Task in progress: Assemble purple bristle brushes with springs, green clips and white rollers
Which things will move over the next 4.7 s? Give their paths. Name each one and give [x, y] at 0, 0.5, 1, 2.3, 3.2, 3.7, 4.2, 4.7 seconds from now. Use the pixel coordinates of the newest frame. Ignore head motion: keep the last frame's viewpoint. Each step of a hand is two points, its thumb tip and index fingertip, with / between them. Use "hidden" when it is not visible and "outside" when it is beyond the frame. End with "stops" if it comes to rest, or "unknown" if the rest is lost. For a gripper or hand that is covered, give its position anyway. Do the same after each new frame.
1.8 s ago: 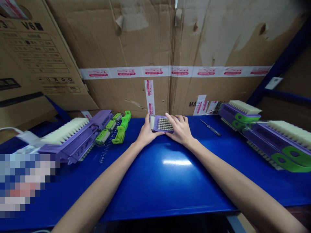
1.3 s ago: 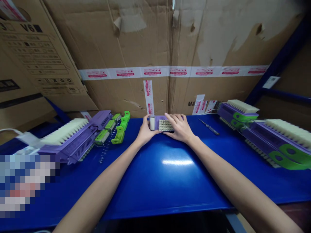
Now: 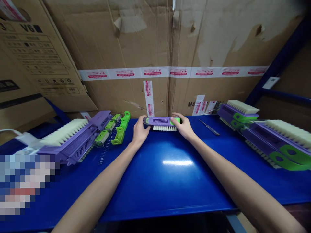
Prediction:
purple brush with green clip and roller: [163, 123] [161, 123] [160, 124] [158, 123] [158, 123] [158, 124] [169, 118] [169, 108]
purple bristle brush body: [100, 122] [100, 122] [100, 122] [102, 115] [103, 109] [124, 104] [147, 118] [153, 118]
left hand: [150, 126]/[148, 117] [146, 130]/[146, 114] [139, 115]/[139, 108] [111, 117]/[98, 111] [111, 110]/[102, 105] [132, 107]/[122, 101] [153, 116]/[144, 113] [168, 98]/[166, 101]
right hand: [171, 118]/[171, 114] [164, 128]/[164, 116] [171, 122]/[171, 113] [164, 129]/[163, 118] [163, 130]/[163, 118] [164, 129]/[164, 120] [173, 117]/[175, 114] [169, 119]/[173, 105]

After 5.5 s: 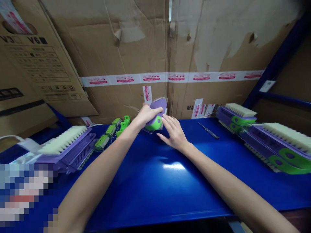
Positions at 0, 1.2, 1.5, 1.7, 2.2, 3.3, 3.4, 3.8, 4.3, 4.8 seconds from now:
purple brush with green clip and roller: [156, 113] [100, 114] [102, 119] [103, 120] hidden [102, 126] stops
purple bristle brush body: [148, 128] [148, 128] [148, 128] [148, 128] [148, 128] [167, 122] [166, 122] [166, 121] [164, 124] [166, 124]
left hand: [164, 109]/[158, 108] [108, 116]/[92, 109] [109, 120]/[93, 112] [111, 120]/[96, 113] unknown
right hand: [158, 134]/[158, 118] [162, 133]/[158, 120] [162, 133]/[158, 120] [161, 133]/[158, 120] [162, 132]/[159, 121] [176, 121]/[173, 115] [176, 121]/[173, 114] [173, 124]/[170, 114] [169, 127]/[168, 121] [176, 122]/[174, 117]

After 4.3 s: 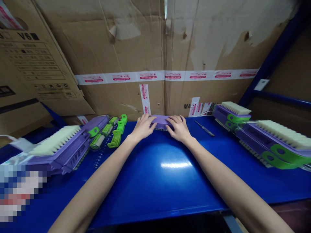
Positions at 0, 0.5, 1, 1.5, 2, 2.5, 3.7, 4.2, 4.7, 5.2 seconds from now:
green end clip: [115, 140] [115, 140] [115, 140] [118, 138] [146, 132] [143, 128] [146, 122] [148, 124] [146, 123] [145, 123]
left hand: [156, 123]/[157, 118] [162, 148]/[155, 152] [154, 140]/[148, 142] [129, 137]/[126, 140] [145, 134]/[146, 134] [140, 132]/[141, 125] [146, 122]/[145, 124] [148, 121]/[145, 119] [144, 119]/[140, 118] [142, 119]/[140, 119]
right hand: [166, 125]/[165, 119] [173, 120]/[171, 115] [174, 119]/[173, 114] [174, 120]/[173, 114] [173, 120]/[172, 114] [174, 120]/[173, 114] [167, 125]/[170, 116] stops

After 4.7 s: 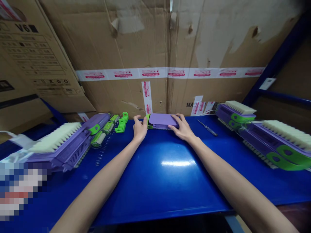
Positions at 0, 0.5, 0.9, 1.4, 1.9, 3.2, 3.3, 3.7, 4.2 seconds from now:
green end clip: [148, 121] [147, 121] [150, 122] [149, 122] [150, 123] [151, 128] [151, 128] [152, 131] [151, 132]
left hand: [146, 117]/[142, 116] [144, 117]/[141, 117] [147, 118]/[146, 117] [145, 118]/[148, 118] [151, 117]/[149, 118] [157, 133]/[154, 117] [157, 133]/[155, 117] [156, 131]/[155, 118] [156, 131]/[158, 116]
right hand: [169, 125]/[171, 115] [170, 125]/[171, 115] [170, 125]/[171, 116] [169, 126]/[170, 116] [167, 128]/[170, 115] [172, 129]/[169, 114] [173, 129]/[169, 115] [174, 128]/[168, 114] [177, 128]/[168, 115]

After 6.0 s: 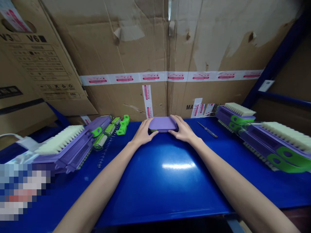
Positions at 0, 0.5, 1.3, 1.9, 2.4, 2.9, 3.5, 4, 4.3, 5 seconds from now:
purple bristle brush body: [163, 124] [163, 124] [163, 125] [163, 125] [163, 125] [163, 125] [164, 125] [167, 122] [170, 121] [172, 120]
green end clip: [153, 131] [153, 128] [154, 128] [154, 128] [154, 128] [154, 128] [154, 128] [158, 124] [161, 120] [163, 120]
green roller holder: [100, 141] [100, 141] [100, 141] hidden hidden hidden [147, 128] [144, 129] stops
white roller in clear cover: [103, 142] [103, 142] [103, 142] hidden hidden hidden [147, 131] [144, 133] stops
metal coil spring: [101, 161] [101, 161] [101, 161] [101, 161] [101, 161] hidden hidden hidden hidden [152, 137]
left hand: [157, 131]/[154, 118] [155, 127]/[152, 118] [131, 118]/[128, 121] unknown
right hand: [170, 131]/[169, 115] [169, 128]/[172, 114] [173, 123]/[172, 117] [173, 123]/[172, 117] [173, 123]/[172, 117] [173, 123]/[172, 118] [171, 125]/[170, 118] [170, 126]/[170, 120] [171, 124]/[173, 119] [176, 121]/[176, 116]

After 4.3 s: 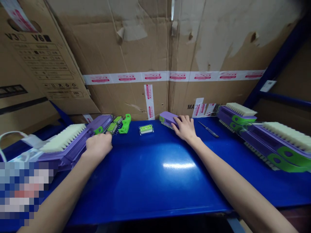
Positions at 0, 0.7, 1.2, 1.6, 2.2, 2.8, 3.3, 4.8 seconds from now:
green roller holder: [146, 129] [146, 129] [146, 129] [148, 128] [149, 125] [164, 127] [161, 121] [162, 126]
metal coil spring: hidden [155, 136] [170, 132] [172, 133] [163, 129] [167, 132] [162, 130] [168, 126]
left hand: [108, 143]/[108, 138] [146, 140]/[151, 133] [169, 127]/[168, 120] [152, 130]/[147, 127] [150, 124]/[149, 124] [171, 130]/[163, 132] [166, 119]/[163, 125] [168, 128]/[166, 123]
right hand: [172, 124]/[174, 118] [177, 121]/[178, 115] [171, 119]/[171, 109] [174, 120]/[173, 112] [172, 125]/[169, 121] [171, 123]/[171, 123] [169, 127]/[166, 124] [166, 127]/[171, 124]

